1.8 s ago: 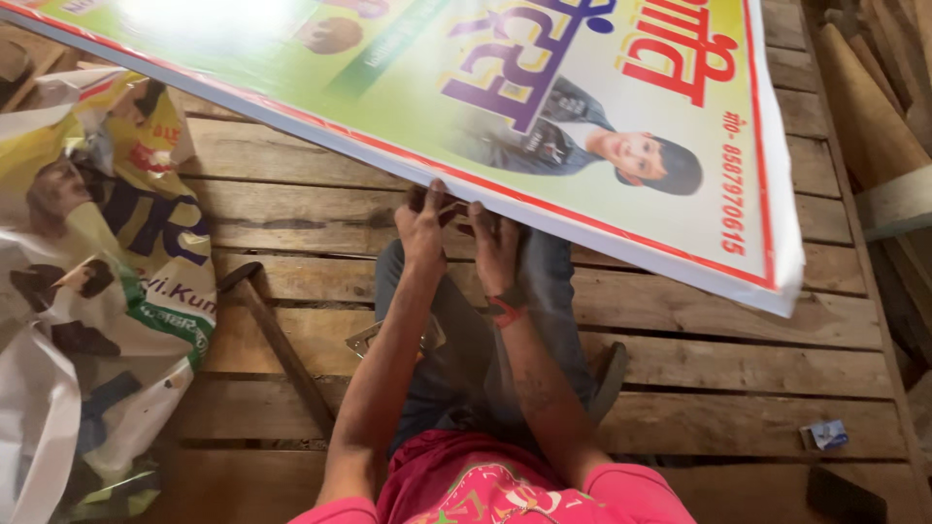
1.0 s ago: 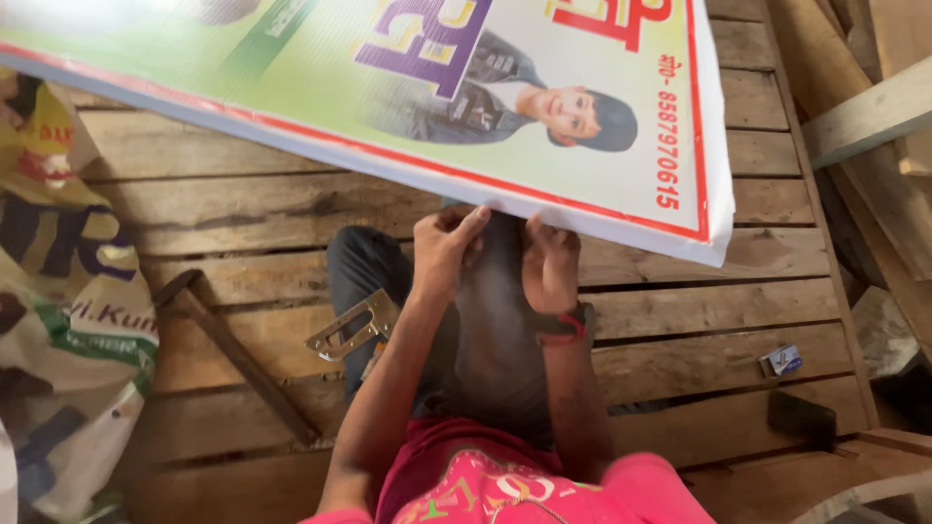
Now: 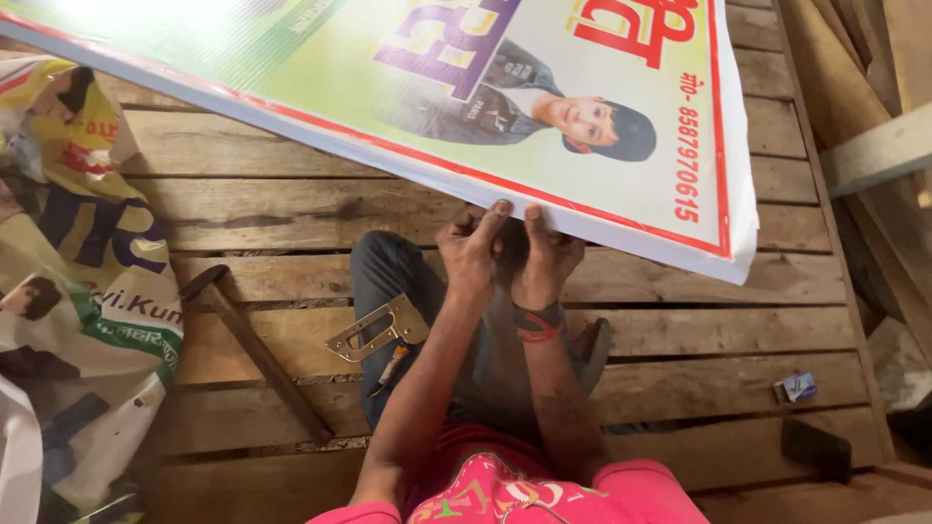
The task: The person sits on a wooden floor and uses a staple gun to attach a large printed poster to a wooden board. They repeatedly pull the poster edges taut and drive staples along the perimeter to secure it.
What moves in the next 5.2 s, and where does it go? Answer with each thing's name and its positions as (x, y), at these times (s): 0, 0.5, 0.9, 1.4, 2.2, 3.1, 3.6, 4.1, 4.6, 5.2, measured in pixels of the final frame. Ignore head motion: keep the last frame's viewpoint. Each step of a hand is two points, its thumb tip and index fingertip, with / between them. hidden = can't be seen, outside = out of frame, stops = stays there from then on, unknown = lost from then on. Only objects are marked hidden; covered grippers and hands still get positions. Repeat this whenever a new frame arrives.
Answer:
large printed poster board: (459, 87) (463, 99) (490, 111) (479, 89) (461, 88) (480, 102) (485, 103) (453, 110) (438, 86) (397, 68)
metal staple gun: (379, 332) (379, 332) (381, 337) (374, 318) (442, 254) (483, 250) (472, 259) (405, 316) (422, 319) (422, 319)
left hand: (502, 205)/(500, 218) (500, 220)/(501, 228) (424, 327)/(411, 307) (387, 361)/(370, 326) (442, 319)/(442, 267) (493, 271)/(482, 254) (474, 286)/(468, 261) (410, 339)/(394, 328) (417, 178)/(431, 177) (359, 144)/(366, 131)
right hand: (533, 212)/(554, 199) (519, 223)/(544, 209) (521, 216)/(549, 201) (512, 205)/(529, 195) (510, 210)/(522, 201) (514, 213)/(531, 203) (507, 215)/(523, 204) (489, 227)/(509, 212) (519, 221)/(525, 202) (484, 215)/(466, 200)

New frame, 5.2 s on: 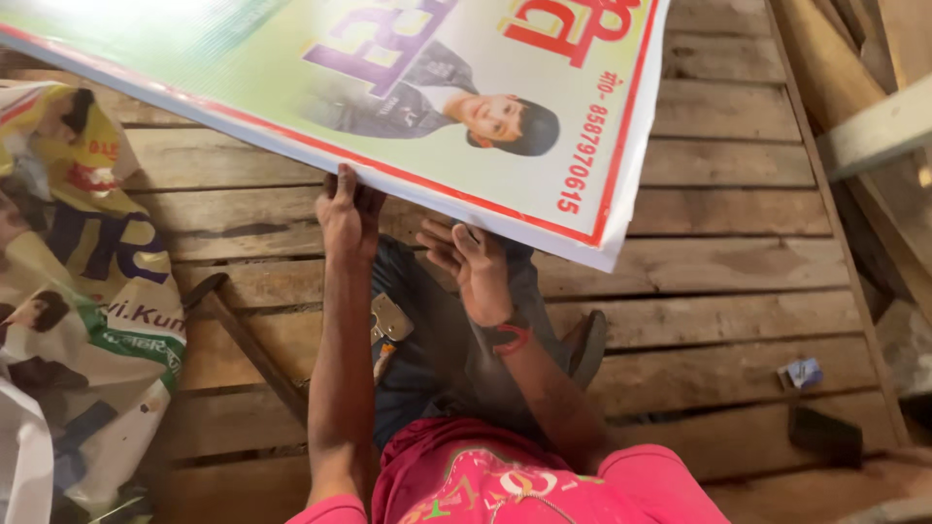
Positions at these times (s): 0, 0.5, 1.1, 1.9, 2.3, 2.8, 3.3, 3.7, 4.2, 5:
large printed poster board: (371, 84) (398, 101) (402, 98) (421, 116) (410, 120) (399, 117) (401, 115) (409, 125) (411, 122) (384, 111)
metal staple gun: (384, 323) (384, 323) (384, 323) (380, 344) (381, 327) (397, 300) (481, 279) (483, 284) (485, 278) (290, 369)
left hand: (339, 160)/(347, 146) (445, 234)/(455, 235) (521, 233)/(519, 246) (438, 311)/(421, 297) (392, 349)/(378, 336) (400, 353)/(400, 299) (468, 330)/(467, 295) (485, 312)/(474, 293) (498, 283)/(489, 280) (324, 377)/(278, 363)
right hand: (461, 224)/(445, 210) (529, 264)/(556, 245) (551, 240)/(554, 235) (538, 245)/(550, 235) (521, 248)/(534, 238) (511, 255)/(526, 243) (512, 256)/(521, 248) (512, 261)/(521, 254) (517, 257)/(523, 250) (509, 269)/(524, 245)

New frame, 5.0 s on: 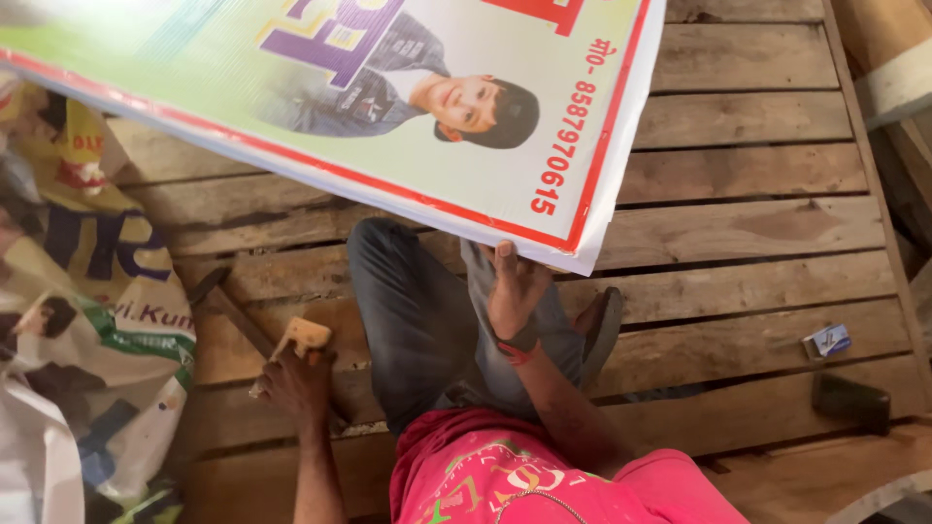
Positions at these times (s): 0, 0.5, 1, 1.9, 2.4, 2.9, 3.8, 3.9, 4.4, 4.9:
large printed poster board: (364, 84) (335, 78) (286, 62) (375, 74) (457, 69) (556, 30) (532, 0) (519, 9) (500, 59) (536, 14)
left hand: (334, 353)/(289, 342) (369, 254)/(368, 229) (266, 222)/(255, 185) (404, 243)/(346, 223) (351, 269)/(346, 246) (312, 173)/(329, 169) (216, 144)/(246, 130) (215, 154)/(243, 140) (201, 164)/(232, 149) (220, 170)/(258, 170)
right hand: (504, 245)/(521, 219) (492, 261)/(491, 228) (577, 150)/(511, 145) (613, 99)/(586, 77) (624, 168)/(606, 144) (597, 173)/(590, 155) (549, 187)/(543, 168) (548, 185)/(537, 170) (551, 212)/(542, 201) (568, 197)/(544, 187)

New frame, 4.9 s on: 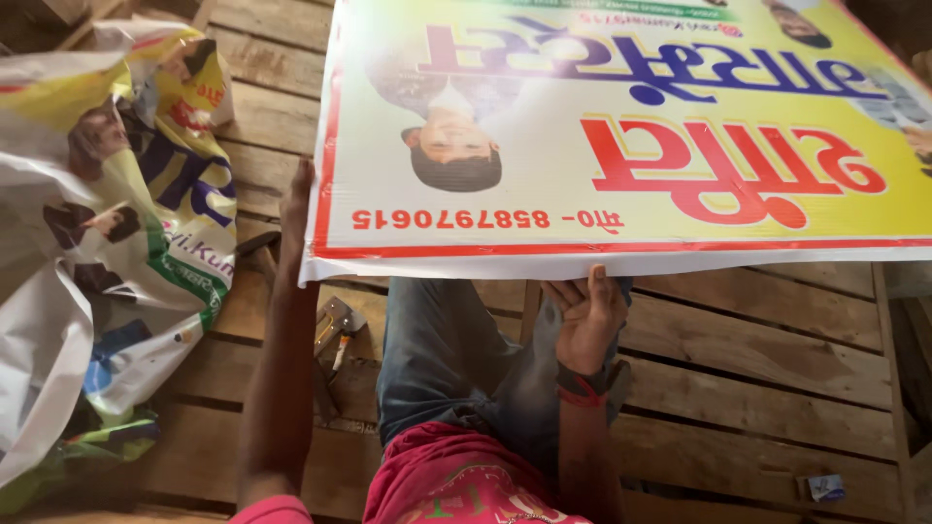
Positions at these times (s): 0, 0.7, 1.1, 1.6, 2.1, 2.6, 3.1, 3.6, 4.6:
large printed poster board: (619, 109) (626, 101) (596, 109) (597, 88) (598, 87) (598, 91) (594, 84) (598, 76) (598, 75)
metal staple gun: (335, 326) (335, 326) (335, 326) (335, 326) (335, 326) (335, 326) (335, 326) (335, 326) (316, 329)
left hand: (306, 152)/(334, 163) (321, 263)/(314, 244) (329, 256)/(318, 251) (345, 246)/(323, 241) (329, 253)/(320, 251) (326, 259)/(320, 261) (342, 263)/(323, 251) (362, 268)/(334, 246) (361, 334)/(332, 311)
right hand: (603, 269)/(582, 255) (567, 261)/(538, 262) (522, 263)/(502, 260) (439, 288)/(434, 290) (364, 265)/(358, 240) (367, 266)/(348, 251) (362, 274)/(345, 251) (358, 262)/(330, 245) (351, 253)/(341, 254)

